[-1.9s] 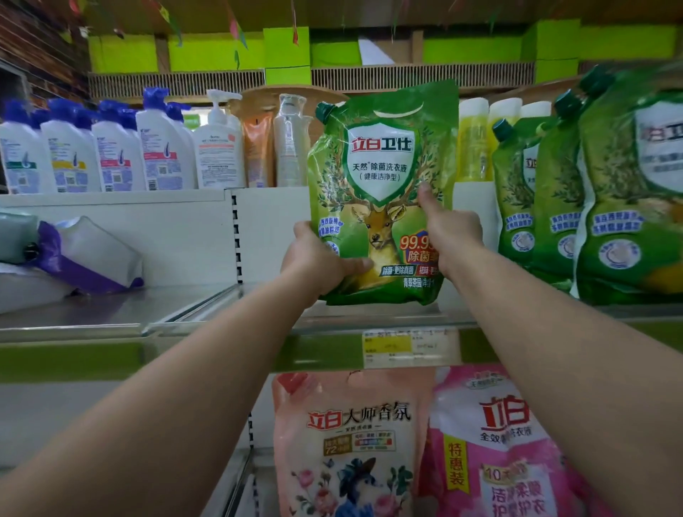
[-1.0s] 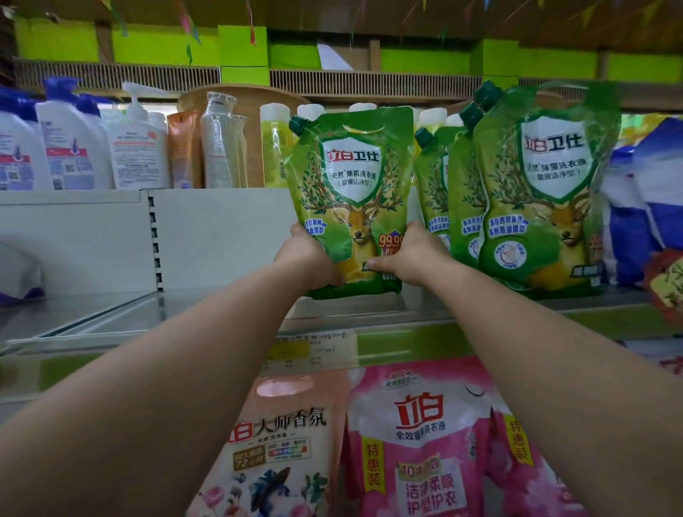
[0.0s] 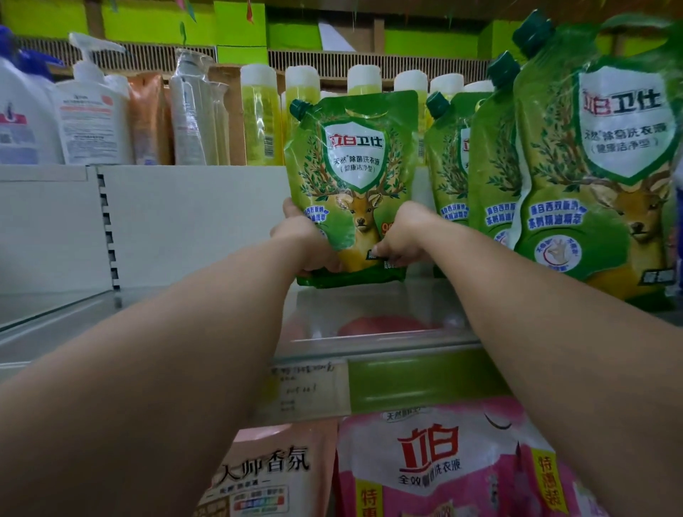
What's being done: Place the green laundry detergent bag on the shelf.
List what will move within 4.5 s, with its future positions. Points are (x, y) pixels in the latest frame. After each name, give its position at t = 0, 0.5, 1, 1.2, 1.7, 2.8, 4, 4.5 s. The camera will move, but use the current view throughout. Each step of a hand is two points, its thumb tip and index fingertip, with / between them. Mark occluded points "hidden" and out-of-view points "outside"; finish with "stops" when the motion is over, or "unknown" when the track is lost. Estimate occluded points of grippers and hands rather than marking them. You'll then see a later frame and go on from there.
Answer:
left hand: (343, 264)/(288, 201) (334, 262)/(295, 240) (315, 256)/(301, 243) (333, 270)/(327, 276) (349, 271)/(344, 278) (146, 259)/(127, 273) outside outside
right hand: (371, 253)/(388, 249) (376, 236)/(403, 224) (347, 271)/(370, 248) (349, 277)/(372, 265) (352, 277)/(383, 264) (170, 261)/(179, 245) outside outside

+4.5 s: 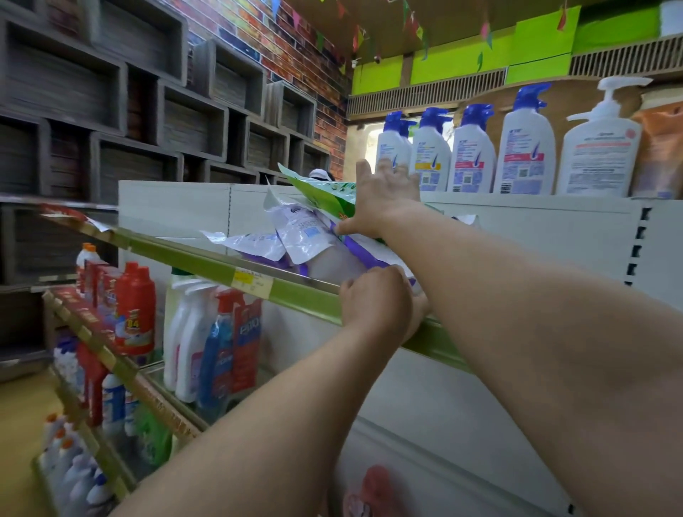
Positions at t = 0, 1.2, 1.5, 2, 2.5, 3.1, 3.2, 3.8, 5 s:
green laundry detergent bag: (328, 195) (436, 176) (544, 200) (663, 209) outside outside outside outside outside
left hand: (408, 282)/(398, 284) (429, 231)/(403, 226) (474, 218)/(429, 232) (561, 183)/(560, 224) (631, 189)/(554, 230) outside/(659, 228) outside/(671, 229) outside outside
right hand: (333, 227)/(365, 167) (475, 166)/(464, 175) (567, 212)/(563, 217) (674, 226)/(659, 236) outside outside outside outside outside

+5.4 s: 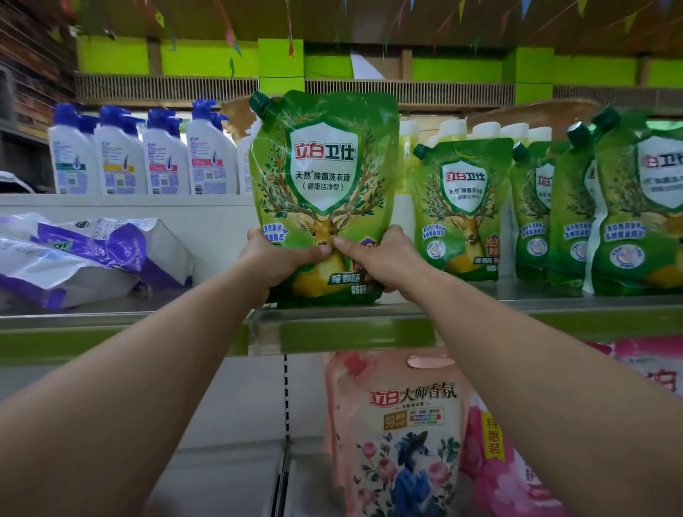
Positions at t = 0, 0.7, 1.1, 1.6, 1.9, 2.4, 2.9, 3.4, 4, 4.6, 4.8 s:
green laundry detergent bag: (323, 198) (443, 198) (462, 200) (450, 205) (450, 202) (451, 207) (447, 206) (450, 203) (452, 203) (462, 204) (462, 204)
left hand: (332, 243)/(278, 235) (475, 233)/(419, 226) (502, 229)/(441, 223) (504, 241)/(434, 230) (500, 268)/(426, 235) (486, 265)/(417, 231) (485, 265)/(413, 237) (489, 276)/(420, 239) (486, 273)/(417, 240) (449, 252)/(422, 247) (412, 249)/(398, 261)
right hand: (335, 232)/(378, 234) (486, 218)/(507, 228) (514, 213)/(529, 227) (509, 215)/(528, 219) (492, 232)/(528, 223) (479, 232)/(526, 222) (483, 230)/(526, 223) (485, 232)/(528, 223) (486, 232)/(531, 225) (459, 225)/(466, 233) (415, 233)/(419, 237)

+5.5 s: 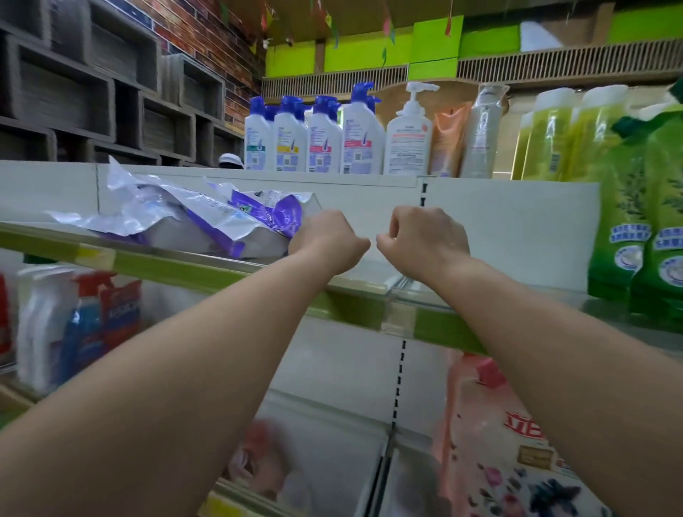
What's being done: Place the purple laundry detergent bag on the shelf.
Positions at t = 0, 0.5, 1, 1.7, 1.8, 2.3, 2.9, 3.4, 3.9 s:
purple laundry detergent bag: (272, 213) (272, 213) (272, 213) (293, 206) (300, 216) (295, 216) (295, 218) (315, 214) (359, 218)
left hand: (362, 236)/(350, 238) (321, 236)/(310, 241) (309, 239)/(305, 245) (294, 217)/(281, 218) (290, 214)/(272, 206) (281, 225)/(256, 201) (281, 225)/(260, 209) (288, 215)/(261, 201) (331, 196)/(318, 216)
right hand: (382, 228)/(392, 232) (325, 228)/(337, 220) (303, 225)/(321, 202) (285, 213)/(301, 186) (284, 215)/(299, 183) (274, 212)/(293, 183) (282, 211)/(297, 214) (321, 195)/(334, 206) (394, 192)/(394, 202)

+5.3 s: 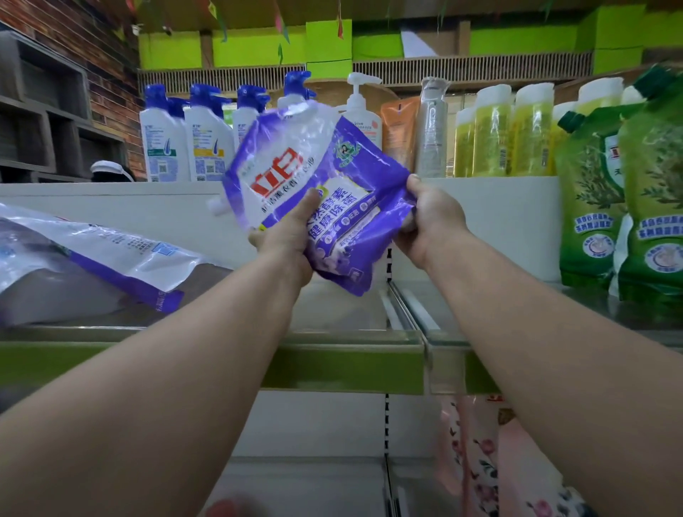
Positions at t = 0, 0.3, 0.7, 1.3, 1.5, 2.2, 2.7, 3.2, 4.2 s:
purple laundry detergent bag: (318, 195) (330, 185) (364, 196) (382, 192) (390, 191) (417, 191) (454, 193) (476, 197) (487, 194)
left hand: (327, 191)/(301, 212) (332, 189)/(280, 192) (352, 188)/(313, 184) (366, 201)/(345, 226) (385, 225)/(353, 233) (420, 276)/(373, 254) (461, 274)/(415, 253) (474, 263)/(454, 247) (470, 267)/(450, 259)
right hand: (401, 181)/(397, 188) (420, 202)/(413, 201) (396, 167)/(398, 200) (424, 184)/(427, 202) (436, 182)/(440, 200) (422, 229)/(452, 228) (468, 269)/(494, 259) (492, 262)/(506, 255) (471, 257)/(488, 253)

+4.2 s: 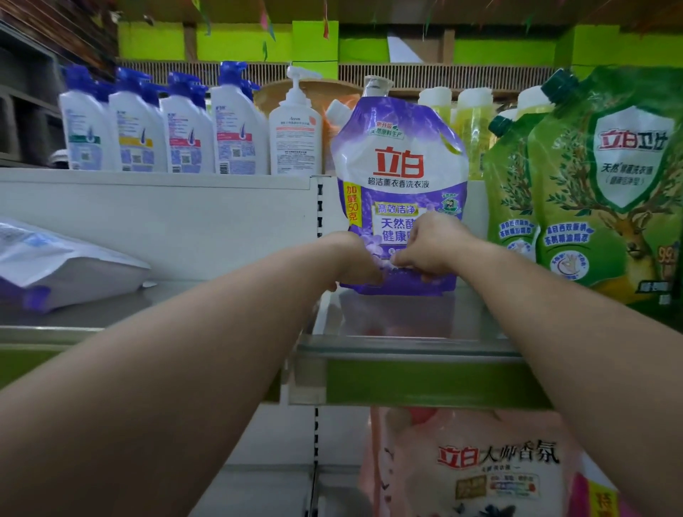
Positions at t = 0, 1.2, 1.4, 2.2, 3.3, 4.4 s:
purple laundry detergent bag: (399, 195) (421, 196) stops
purple laundry detergent bag: (59, 267) outside outside (25, 240) (214, 206) (290, 181)
left hand: (385, 270)/(365, 261) outside outside (31, 219)/(27, 237) (219, 205)/(227, 237) (289, 194)/(235, 195)
right hand: (392, 260)/(408, 256) outside/(28, 217) outside/(18, 218) (99, 240)/(113, 229) (263, 224)/(243, 228) (334, 182)/(338, 209)

